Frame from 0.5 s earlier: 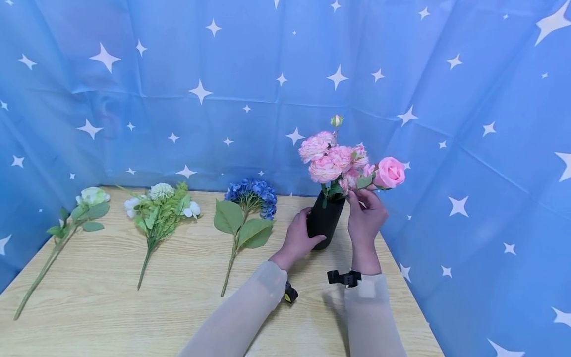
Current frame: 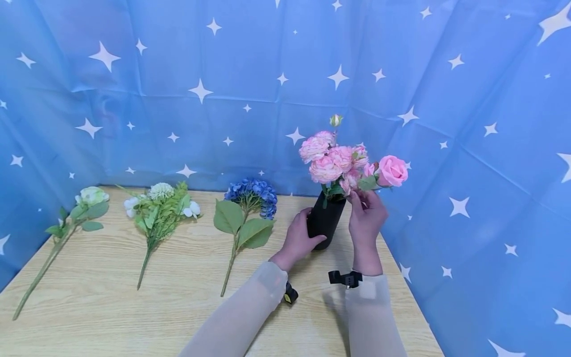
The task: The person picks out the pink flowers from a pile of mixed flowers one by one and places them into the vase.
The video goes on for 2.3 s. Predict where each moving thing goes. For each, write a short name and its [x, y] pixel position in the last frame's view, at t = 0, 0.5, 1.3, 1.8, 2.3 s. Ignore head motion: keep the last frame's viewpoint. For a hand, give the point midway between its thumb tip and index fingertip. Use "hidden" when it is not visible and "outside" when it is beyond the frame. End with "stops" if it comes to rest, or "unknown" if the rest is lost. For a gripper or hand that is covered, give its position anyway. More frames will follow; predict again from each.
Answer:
pink rose stem: [386, 174] [403, 173] [371, 172] [368, 181] [367, 182]
right hand: [360, 190] [368, 185] [352, 194] stops

